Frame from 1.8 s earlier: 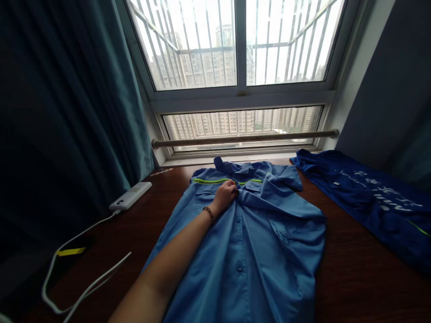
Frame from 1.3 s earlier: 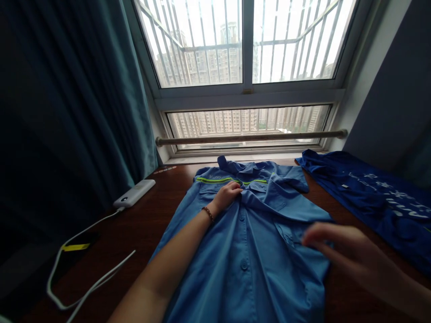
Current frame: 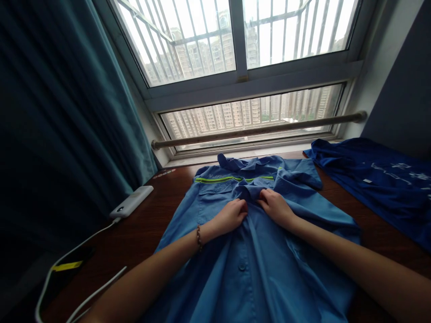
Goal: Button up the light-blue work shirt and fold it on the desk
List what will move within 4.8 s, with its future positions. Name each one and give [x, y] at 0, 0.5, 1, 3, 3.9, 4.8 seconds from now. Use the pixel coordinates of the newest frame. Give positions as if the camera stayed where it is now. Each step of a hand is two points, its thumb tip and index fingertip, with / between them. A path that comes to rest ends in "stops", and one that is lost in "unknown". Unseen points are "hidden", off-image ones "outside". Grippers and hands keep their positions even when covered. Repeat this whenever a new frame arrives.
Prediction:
left hand: [245, 216]/[248, 215] [237, 228]/[236, 220] [242, 223]/[238, 218] [243, 222]/[237, 217] stops
right hand: [259, 201]/[260, 200] [265, 182]/[264, 189] [271, 180]/[269, 169] [364, 252]/[327, 223] [261, 202]/[263, 206] [268, 195]/[263, 187]

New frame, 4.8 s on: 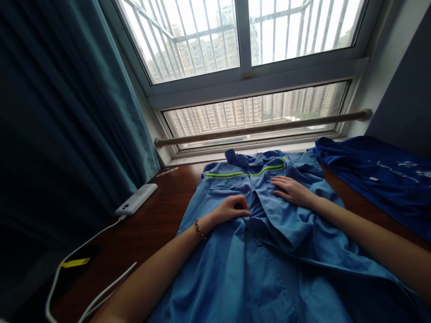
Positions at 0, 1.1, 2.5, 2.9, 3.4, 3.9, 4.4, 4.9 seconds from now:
left hand: [251, 215]/[247, 212] [253, 218]/[249, 216] [257, 225]/[259, 221] [253, 217]/[256, 218] [255, 217]/[256, 218] [254, 215]/[253, 215] [257, 216]/[257, 214] [260, 216]/[258, 214]
right hand: [276, 192]/[270, 184] [260, 222]/[265, 227] [267, 221]/[271, 222] [267, 206]/[265, 202] [260, 215]/[258, 221] [259, 212]/[254, 215] [262, 214]/[257, 215] [262, 217]/[261, 218]

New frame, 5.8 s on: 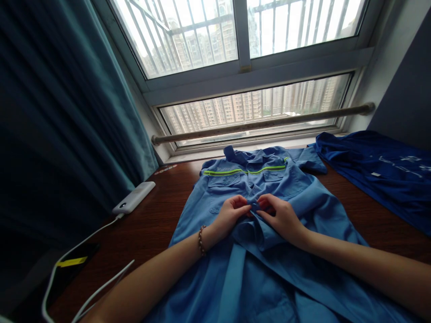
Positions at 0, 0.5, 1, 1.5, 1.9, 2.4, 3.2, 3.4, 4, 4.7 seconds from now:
left hand: [253, 207]/[248, 206] [257, 211]/[254, 214] [253, 211]/[253, 214] [253, 209]/[252, 209] [257, 211]/[251, 215] [258, 214]/[250, 217] [256, 209]/[248, 213] [251, 198]/[245, 203] [252, 187]/[247, 189] [263, 193]/[262, 200]
right hand: [259, 211]/[258, 204] [261, 212]/[260, 206] [259, 209]/[258, 208] [258, 208]/[254, 202] [258, 207]/[258, 208] [257, 207]/[259, 209] [256, 217]/[253, 209] [254, 247]/[245, 228] [256, 222]/[253, 208] [263, 210]/[263, 201]

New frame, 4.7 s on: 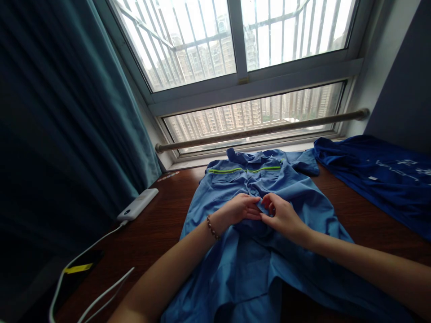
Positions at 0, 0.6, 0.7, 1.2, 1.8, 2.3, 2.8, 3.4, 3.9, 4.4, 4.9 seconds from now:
left hand: [262, 199]/[261, 205] [253, 193]/[256, 196] [252, 193]/[253, 196] [255, 192]/[255, 197] [247, 240]/[247, 236] [237, 240]/[240, 237] [256, 218]/[252, 215] [245, 204]/[248, 205] [243, 211]/[245, 212] [252, 222]/[255, 218] [252, 222]/[253, 227]
right hand: [262, 215]/[262, 206] [271, 213]/[265, 211] [273, 217]/[267, 216] [273, 216]/[268, 212] [273, 206]/[270, 203] [272, 207]/[269, 204] [281, 196]/[279, 192] stops

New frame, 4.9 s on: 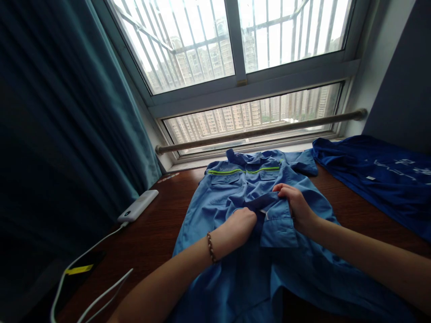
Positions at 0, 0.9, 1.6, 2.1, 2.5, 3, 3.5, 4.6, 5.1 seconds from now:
left hand: [250, 223]/[251, 227] [270, 223]/[273, 212] [267, 251]/[268, 253] [263, 241]/[266, 241] [258, 220]/[253, 216] [254, 218]/[251, 214] [251, 223]/[261, 214] [246, 214]/[250, 218] [250, 220]/[254, 222]
right hand: [279, 197]/[276, 192] [277, 189]/[272, 184] [270, 194]/[268, 189] [265, 223]/[259, 224] [258, 214]/[257, 207] [260, 202]/[258, 205] [256, 221]/[257, 213] [258, 220]/[254, 213] [263, 218]/[261, 219]

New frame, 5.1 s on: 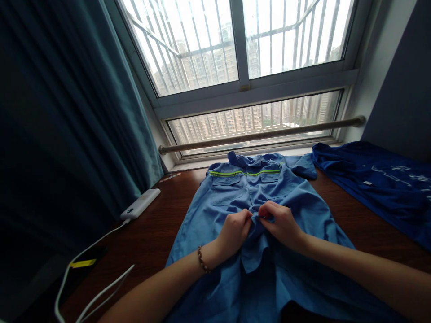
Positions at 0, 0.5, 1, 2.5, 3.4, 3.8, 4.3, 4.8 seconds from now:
left hand: [250, 219]/[254, 221] [254, 223]/[252, 227] [247, 211]/[246, 214] [255, 229]/[261, 208] [264, 246]/[277, 236] [272, 256]/[274, 248] [267, 255]/[269, 250] [259, 226]/[260, 219]
right hand: [263, 217]/[262, 218] [264, 220]/[262, 219] [256, 239]/[248, 235] [270, 189]/[269, 190] [271, 194]/[274, 192] [270, 194]/[273, 193] [260, 209]/[263, 209] [260, 242]/[259, 246]

